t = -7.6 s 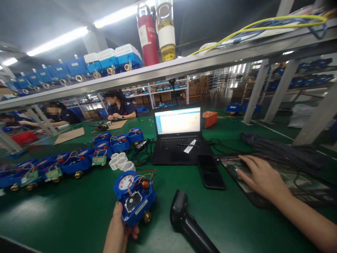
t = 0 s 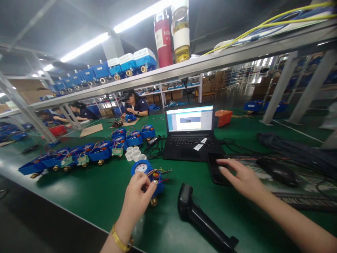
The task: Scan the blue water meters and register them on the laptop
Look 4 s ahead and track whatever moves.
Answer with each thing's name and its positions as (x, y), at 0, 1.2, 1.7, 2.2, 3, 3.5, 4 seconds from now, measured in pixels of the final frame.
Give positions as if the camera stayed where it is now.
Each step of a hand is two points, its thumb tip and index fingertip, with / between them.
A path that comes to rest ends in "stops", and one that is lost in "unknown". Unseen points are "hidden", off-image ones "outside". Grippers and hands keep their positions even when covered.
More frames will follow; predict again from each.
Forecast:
left hand: (154, 181)/(149, 190) (148, 186)/(145, 198) (149, 187)/(147, 198) (150, 184)/(149, 172) (150, 186)/(146, 172) (137, 188)/(140, 176) (136, 193)/(135, 179)
right hand: (221, 168)/(217, 163) (171, 164)/(173, 171) (170, 162)/(170, 167) (170, 162)/(170, 167) (171, 163)/(173, 171) (172, 163)/(177, 171) (172, 166)/(178, 174)

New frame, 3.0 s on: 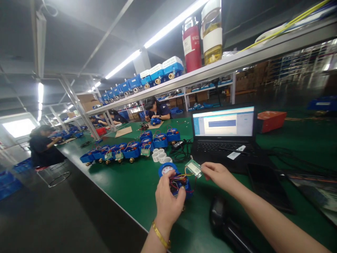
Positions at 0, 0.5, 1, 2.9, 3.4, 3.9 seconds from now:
left hand: (179, 187)/(175, 173) (167, 186)/(170, 176) (166, 191)/(165, 178) (164, 195)/(163, 181) (165, 196)/(159, 182) (163, 195)/(158, 181)
right hand: (201, 168)/(204, 177) (203, 168)/(208, 178) (202, 171)/(210, 181) unknown

